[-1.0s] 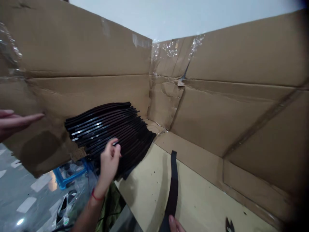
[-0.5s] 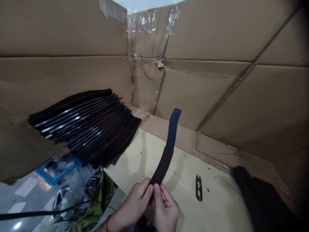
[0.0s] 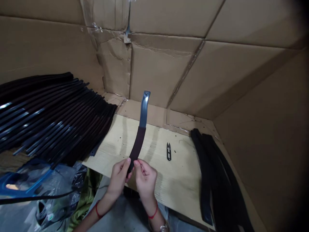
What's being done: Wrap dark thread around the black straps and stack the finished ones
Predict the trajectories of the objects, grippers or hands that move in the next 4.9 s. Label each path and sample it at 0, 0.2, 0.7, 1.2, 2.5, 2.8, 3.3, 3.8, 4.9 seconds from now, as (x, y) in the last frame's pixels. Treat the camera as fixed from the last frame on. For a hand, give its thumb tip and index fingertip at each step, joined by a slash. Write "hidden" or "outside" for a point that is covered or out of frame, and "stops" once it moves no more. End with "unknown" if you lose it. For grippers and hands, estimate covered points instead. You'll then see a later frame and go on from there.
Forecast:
curved black strap with brown thread wrapping: (136, 150) (138, 147) (143, 152) (148, 156) (153, 157) (153, 156) (163, 161) (165, 166) (159, 165)
left hand: (131, 157)/(131, 171) (135, 159)/(134, 175) (140, 161)/(142, 175) (142, 161)/(141, 176) (144, 168)/(144, 182) (146, 166)/(146, 181) (148, 172)/(147, 186) (146, 171)/(146, 184) (149, 176)/(149, 195)
right hand: (135, 160)/(133, 170) (140, 159)/(136, 167) (146, 163)/(142, 168) (150, 163)/(146, 172) (146, 167)/(143, 173) (148, 168)/(144, 170) (155, 172)/(146, 180) (153, 173)/(145, 181) (150, 172)/(146, 180)

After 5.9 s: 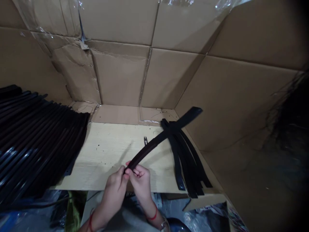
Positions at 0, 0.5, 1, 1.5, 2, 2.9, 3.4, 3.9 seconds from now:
curved black strap with brown thread wrapping: (142, 153) (134, 153) (137, 151) (133, 157) (131, 159) (131, 155) (125, 154) (125, 156)
left hand: (128, 169)/(128, 176) (129, 170)/(127, 175) (126, 164)/(127, 179) (124, 167)/(127, 187) (121, 167)/(125, 183) (121, 162)/(127, 184) (120, 168)/(123, 188) (119, 166)/(123, 193)
right hand: (127, 167)/(126, 165) (132, 165)/(126, 169) (130, 164)/(129, 173) (124, 171)/(125, 176) (123, 173)/(121, 172) (126, 171)/(121, 170) (123, 175)/(128, 181) (125, 169)/(128, 178)

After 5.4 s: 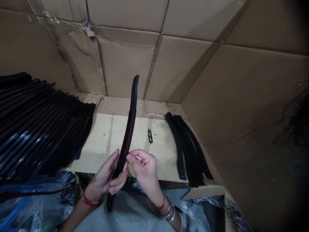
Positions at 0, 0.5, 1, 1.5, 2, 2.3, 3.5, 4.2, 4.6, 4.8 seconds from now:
curved black strap with brown thread wrapping: (126, 143) (131, 139) (128, 139) (121, 139) (122, 138) (122, 137) (125, 130) (132, 132) stops
black thread snips: (150, 136) (150, 136) (150, 136) (150, 136) (150, 136) (150, 136) (147, 150) (138, 156) (139, 157) (139, 158)
dark thread: hidden hidden (137, 157) (128, 160) (127, 159) (127, 160) (136, 162) hidden hidden hidden
left hand: (120, 151)/(125, 170) (123, 157)/(128, 166) (126, 154)/(127, 169) (122, 148)/(125, 160) (122, 148)/(126, 160) (122, 148)/(125, 160) (128, 140)/(130, 151) (135, 144)/(132, 156) (137, 146)/(132, 159) (136, 146)/(132, 160)
right hand: (126, 152)/(127, 160) (129, 154)/(130, 158) (129, 156)/(132, 155) (134, 156)/(133, 159) (130, 156)/(133, 164) (128, 160)/(130, 164) (148, 145)/(139, 148) (135, 157)/(136, 163) (137, 157)/(138, 164) (137, 157)/(138, 164)

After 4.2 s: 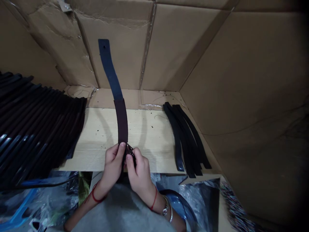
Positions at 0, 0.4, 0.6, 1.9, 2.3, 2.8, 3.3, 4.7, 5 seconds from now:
curved black strap with brown thread wrapping: (123, 128) (125, 128) (125, 129) (120, 130) (122, 131) (121, 131) (108, 128) (125, 122) (124, 120)
black thread snips: (131, 153) (132, 154) (132, 156) (132, 157) (133, 158) (134, 161) hidden hidden (151, 144)
plain curved black strap: (176, 136) (176, 136) (176, 136) (176, 136) (176, 136) (176, 136) (176, 136) (149, 131) (136, 128)
dark thread: hidden hidden hidden (127, 147) (128, 149) (127, 149) (124, 162) (133, 157) (133, 159)
left hand: (126, 142)/(124, 154) (128, 144)/(124, 158) (127, 145)/(124, 158) (123, 145)/(124, 158) (126, 146)/(126, 160) (124, 146)/(124, 161) (113, 140)/(119, 152) (127, 126)/(130, 134) (125, 124)/(128, 133)
right hand: (128, 155)/(129, 161) (129, 155)/(131, 163) (130, 155)/(131, 163) (126, 157)/(128, 163) (127, 157)/(129, 164) (127, 157)/(127, 166) (141, 154)/(142, 166) (148, 130)/(148, 131) (135, 132)/(138, 132)

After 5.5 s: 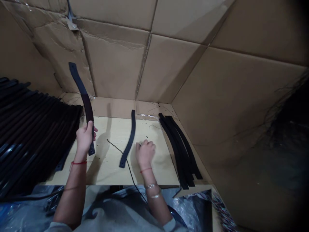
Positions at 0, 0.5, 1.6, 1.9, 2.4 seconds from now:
curved black strap with brown thread wrapping: (89, 115) (115, 133) (117, 136) (111, 135) (112, 135)
black thread snips: hidden hidden (136, 163) (127, 171) (127, 170)
left hand: (95, 122)/(98, 130) (116, 145)/(120, 160) (113, 152)/(121, 169) (111, 152)/(114, 177) (110, 152)/(114, 180)

